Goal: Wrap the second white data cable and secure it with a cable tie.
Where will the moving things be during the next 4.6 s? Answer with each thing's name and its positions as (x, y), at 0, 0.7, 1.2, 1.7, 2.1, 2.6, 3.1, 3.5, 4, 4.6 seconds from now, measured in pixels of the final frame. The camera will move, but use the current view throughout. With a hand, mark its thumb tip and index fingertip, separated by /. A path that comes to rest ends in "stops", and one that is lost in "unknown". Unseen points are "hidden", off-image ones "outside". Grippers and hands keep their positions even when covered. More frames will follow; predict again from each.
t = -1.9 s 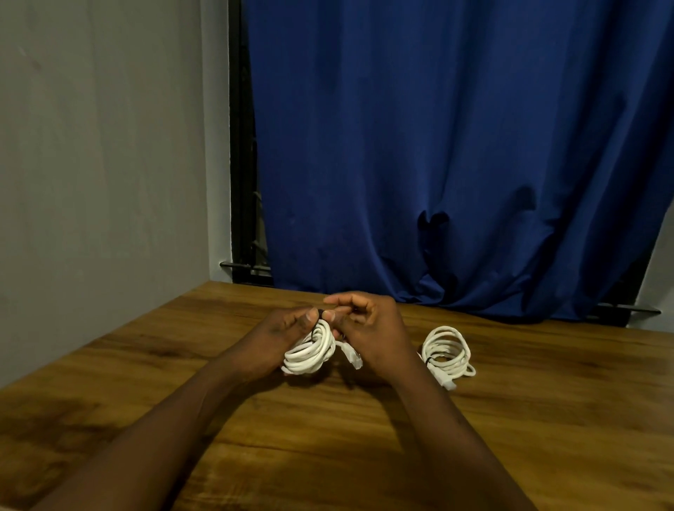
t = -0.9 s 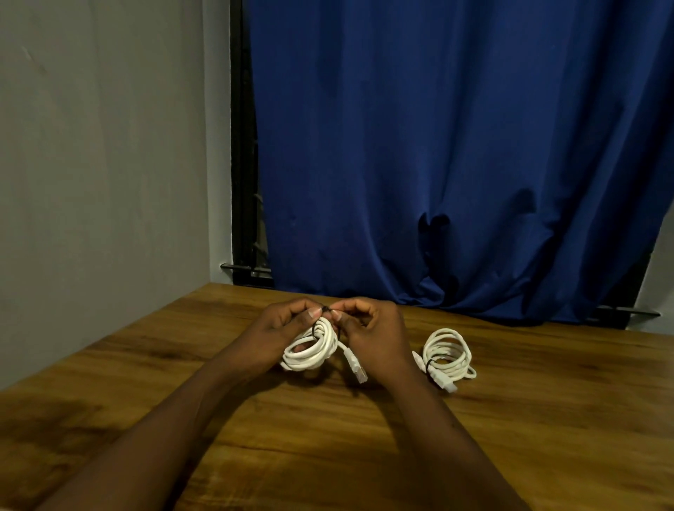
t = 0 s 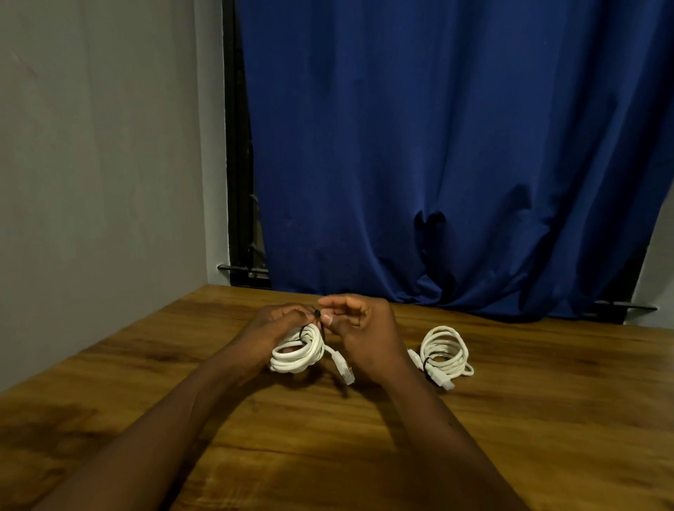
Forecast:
coiled white network cable: (299, 349) (318, 354) (321, 362) (323, 361) (321, 363) (320, 364) (316, 358) (317, 354) (318, 349) (315, 355)
black cable tie: (317, 316) (323, 323) (320, 324) (324, 324) (315, 338) (321, 334) (323, 323) stops
left hand: (307, 312)/(315, 320) (325, 330)/(332, 322) (328, 323)/(343, 329) (326, 316)/(328, 338) (322, 317)/(330, 345) (323, 313)/(331, 338) (321, 313)/(328, 334) (321, 314)/(330, 328) (319, 307)/(334, 312) (323, 318)/(324, 316)
right hand: (323, 315)/(315, 302) (331, 313)/(325, 300) (325, 315)/(326, 307) (328, 307)/(325, 301) (321, 324)/(315, 320) (328, 314)/(322, 318) (328, 309)/(323, 313) (327, 304)/(320, 308) (326, 321)/(318, 317) (327, 319)/(321, 320)

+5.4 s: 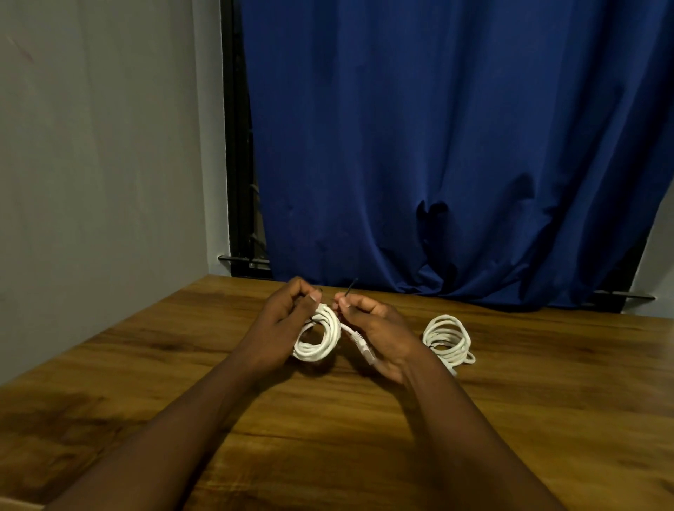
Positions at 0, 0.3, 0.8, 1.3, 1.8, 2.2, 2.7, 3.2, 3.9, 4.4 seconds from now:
coiled white network cable: (318, 334) (318, 330) (311, 313) (315, 325) (301, 302) (288, 302) (283, 299) (294, 300) (290, 321) (297, 324)
black cable tie: (343, 296) (342, 297) (314, 280) (347, 296) (317, 313) (302, 320) (293, 322) (306, 354) (321, 391) (314, 399)
left hand: (318, 294)/(321, 308) (318, 289)/(324, 306) (304, 279)/(321, 273) (318, 287)/(329, 298) (288, 273)/(302, 276) (273, 268)/(288, 277) (269, 267)/(280, 279) (279, 271)/(289, 276) (299, 295)/(294, 301) (303, 300)/(300, 303)
right hand: (337, 305)/(328, 300) (333, 302)/(335, 299) (337, 311)/(326, 307) (336, 295)/(333, 295) (320, 309)/(317, 312) (307, 315)/(315, 317) (299, 316)/(303, 309) (331, 328)/(321, 316) (358, 343)/(361, 351) (304, 412)/(299, 393)

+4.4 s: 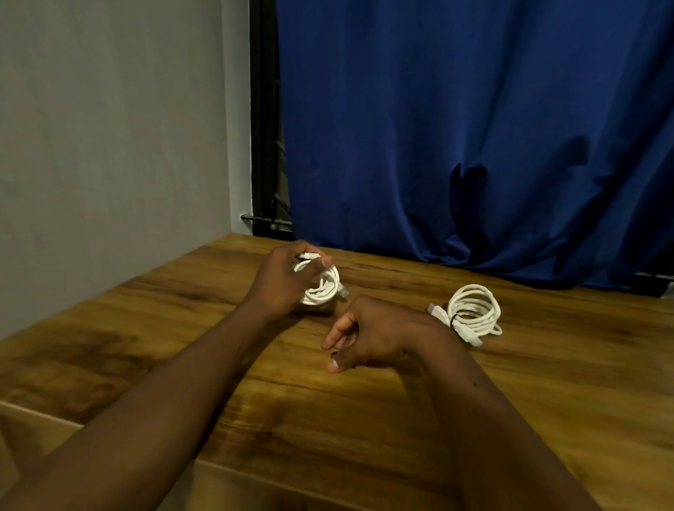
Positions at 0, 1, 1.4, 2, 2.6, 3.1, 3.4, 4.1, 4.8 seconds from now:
coiled white network cable: (321, 282) (362, 313) (366, 309) (346, 295) (335, 282) (338, 293) (335, 293) (337, 287) (340, 297)
black cable tie: (335, 356) (379, 270) (378, 273) (340, 271) (334, 268) (346, 269) (354, 269) (344, 263) (342, 253)
left hand: (329, 259)/(325, 262) (379, 298)/(389, 279) (379, 299)/(386, 244) (354, 278)/(355, 285) (346, 269)/(350, 271) (346, 263)/(362, 267) (338, 260)/(353, 266) (330, 252)/(343, 263) (341, 254)/(349, 273)
right hand: (326, 367)/(322, 349) (380, 268)/(382, 269) (368, 282)/(364, 286) (366, 265)/(361, 265) (334, 287)/(329, 295) (344, 275)/(338, 282) (344, 268)/(337, 281) (342, 261)/(346, 262) (350, 252)/(350, 251)

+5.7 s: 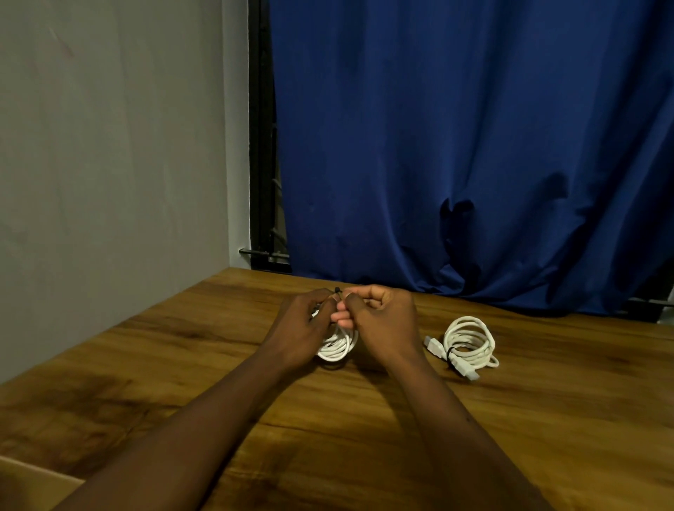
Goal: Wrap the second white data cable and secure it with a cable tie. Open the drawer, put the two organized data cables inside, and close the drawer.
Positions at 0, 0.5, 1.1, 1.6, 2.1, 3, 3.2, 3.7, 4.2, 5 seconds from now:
coiled white network cable: (336, 339) (334, 342) (335, 342) (341, 351) (340, 351) (362, 343) (344, 337) (332, 350) (329, 333) (329, 354)
black cable tie: (338, 293) (340, 294) (342, 297) (355, 318) (355, 308) (377, 304) (352, 299) (323, 298) (304, 296) (305, 333)
left hand: (335, 297)/(342, 318) (339, 297)/(348, 310) (338, 299)/(346, 307) (355, 316)/(359, 325) (354, 311)/(359, 324) (366, 309)/(370, 322) (340, 296)/(354, 307) (333, 307)/(342, 317) (308, 303)/(314, 324) outside/(294, 438)
right hand: (346, 293)/(341, 294) (345, 296)/(343, 298) (346, 294)/(341, 298) (354, 301)/(352, 302) (346, 321)/(354, 304) (386, 276)/(376, 283) (354, 274)/(349, 282) (333, 298)/(331, 306) (356, 352)/(359, 340) (371, 475)/(384, 440)

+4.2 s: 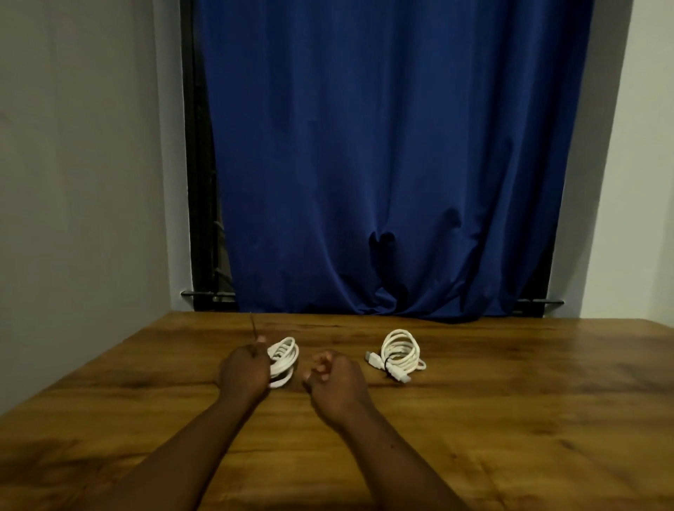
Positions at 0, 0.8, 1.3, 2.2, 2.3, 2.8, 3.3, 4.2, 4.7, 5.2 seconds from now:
coiled white network cable: (281, 361) (283, 378) (283, 378) (283, 378) (283, 378) (283, 378) (283, 378) (292, 370) (322, 495) outside
coiled white data cable with wide plugs: (399, 354) (399, 354) (399, 354) (399, 354) (399, 354) (399, 354) (399, 354) (394, 365) outside outside
black cable tie: (255, 330) (259, 363) (259, 363) (259, 363) (259, 363) (259, 363) (259, 363) (252, 347) (254, 448) outside
left hand: (259, 335)/(266, 355) outside/(257, 455) outside outside outside/(166, 507) outside/(295, 506) (320, 438)/(279, 394) (305, 381)/(283, 365) (327, 507)/(302, 461) outside
right hand: (306, 374)/(309, 363) (326, 472)/(336, 444) outside/(378, 509) outside outside/(413, 483) outside (385, 464)/(405, 410) (383, 388)/(387, 373) outside/(384, 495) outside

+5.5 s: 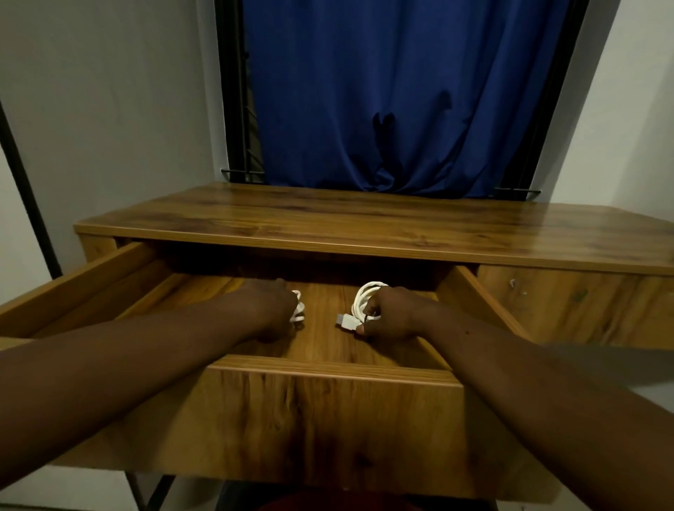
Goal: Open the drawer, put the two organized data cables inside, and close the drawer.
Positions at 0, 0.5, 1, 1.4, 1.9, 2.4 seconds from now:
coiled white network cable: (296, 309) (275, 317) (275, 317) (275, 317) (275, 317) hidden
wooden drawer: (305, 424) (305, 424) (287, 387) (282, 350) (286, 324) (297, 294)
left hand: (293, 325)/(290, 303) (302, 299)/(289, 292) (290, 270)/(279, 252) (309, 258)/(279, 238) (308, 240)/(287, 239) (291, 213)/(289, 238)
right hand: (357, 331)/(369, 324) (352, 308)/(352, 312) (338, 309)/(355, 276) (342, 283)/(360, 254) (343, 261)/(363, 235) (356, 243)/(358, 235)

